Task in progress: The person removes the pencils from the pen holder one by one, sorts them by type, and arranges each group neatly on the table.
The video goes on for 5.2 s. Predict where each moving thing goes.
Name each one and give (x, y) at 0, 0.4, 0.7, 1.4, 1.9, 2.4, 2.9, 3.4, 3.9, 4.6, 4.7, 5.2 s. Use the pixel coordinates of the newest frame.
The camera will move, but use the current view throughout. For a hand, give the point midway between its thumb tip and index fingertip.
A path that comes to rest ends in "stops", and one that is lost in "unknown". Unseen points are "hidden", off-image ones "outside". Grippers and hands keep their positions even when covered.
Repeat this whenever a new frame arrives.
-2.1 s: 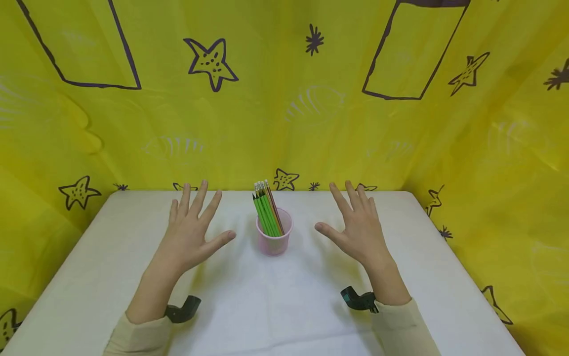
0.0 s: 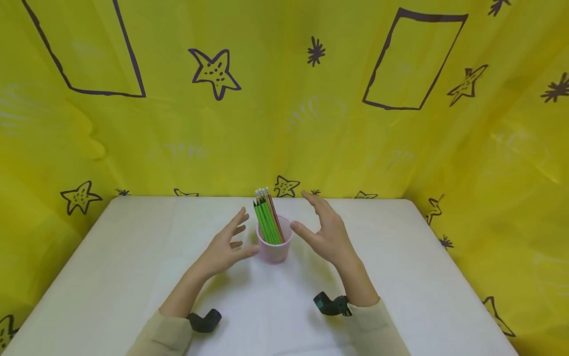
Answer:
green pencil: hidden hidden hidden hidden hidden hidden hidden hidden hidden (272, 230) (273, 230) (281, 220)
left hand: (256, 227) (260, 227) (266, 227) (275, 236) (278, 238) stops
right hand: (302, 208) (297, 198) (290, 196) (283, 202) (277, 208) (271, 213) (268, 217) (266, 218) (266, 222) (269, 222) (271, 224) (283, 215)

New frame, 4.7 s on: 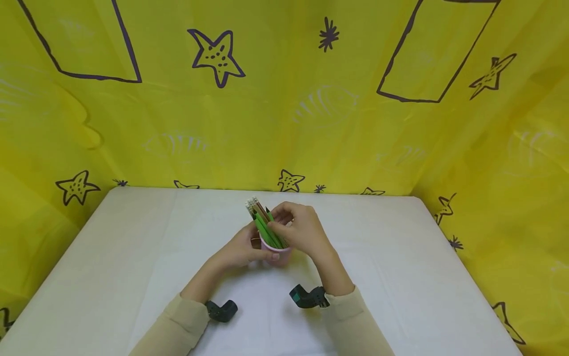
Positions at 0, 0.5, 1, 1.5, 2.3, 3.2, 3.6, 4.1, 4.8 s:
green pencil: (276, 228) (292, 218) (320, 212) (334, 213) (348, 213) (361, 218) (351, 219) (343, 222) (337, 227)
right hand: (274, 222) (288, 213) (300, 199) (313, 192) (326, 192) (334, 201) (332, 204) (328, 208) (328, 218)

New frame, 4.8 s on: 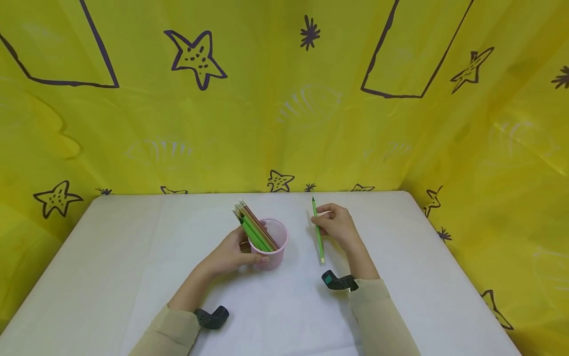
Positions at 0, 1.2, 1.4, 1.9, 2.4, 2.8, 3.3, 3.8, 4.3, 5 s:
green pencil: (317, 229) (310, 237) (311, 239) (310, 240) (311, 248) stops
right hand: (319, 216) (315, 225) (315, 225) (314, 226) (315, 221) (310, 212) (302, 206) (281, 218) (252, 234) (260, 228)

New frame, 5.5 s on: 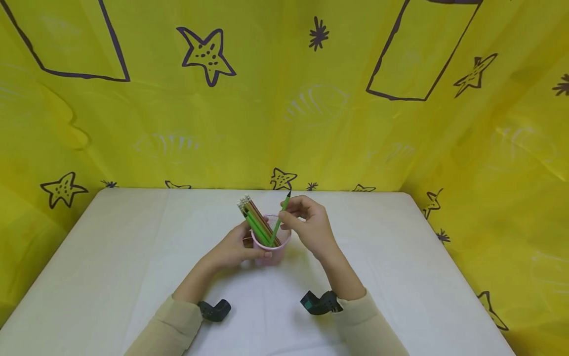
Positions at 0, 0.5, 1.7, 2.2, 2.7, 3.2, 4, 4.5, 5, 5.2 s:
green pencil: (280, 219) (314, 209) (354, 209) (348, 210) (345, 213) (341, 219) (336, 229) (326, 232) stops
left hand: (272, 238) (272, 239) (267, 231) stops
right hand: (285, 212) (311, 198) (347, 189) (351, 191) (348, 196) (341, 202) (333, 212) (332, 215) (332, 210) (328, 206)

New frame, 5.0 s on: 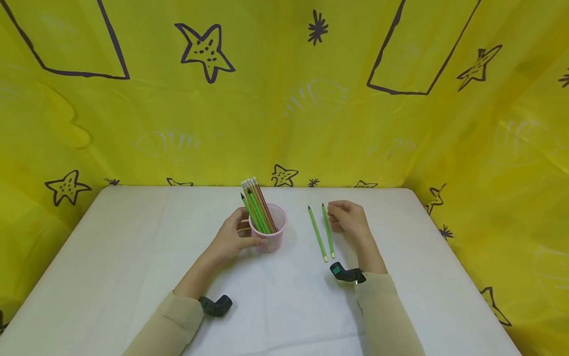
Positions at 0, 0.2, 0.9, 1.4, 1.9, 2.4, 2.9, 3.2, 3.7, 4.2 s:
green pencil: hidden hidden hidden hidden (258, 211) (257, 211) (262, 211) (266, 209) (287, 197) (309, 189)
right hand: (333, 206) (329, 203) (276, 202) (260, 201) (257, 203) (256, 207) (262, 202) (267, 195) (295, 183) (318, 174)

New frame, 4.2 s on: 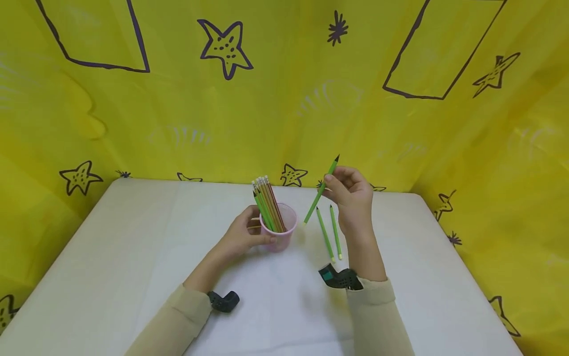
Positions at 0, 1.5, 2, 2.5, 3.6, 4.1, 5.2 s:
green pencil: (322, 189) (357, 218) (350, 227) (348, 232) hidden (345, 232) (345, 232)
right hand: (332, 174) (361, 196) (352, 207) (348, 213) (317, 195) (273, 204) (269, 206)

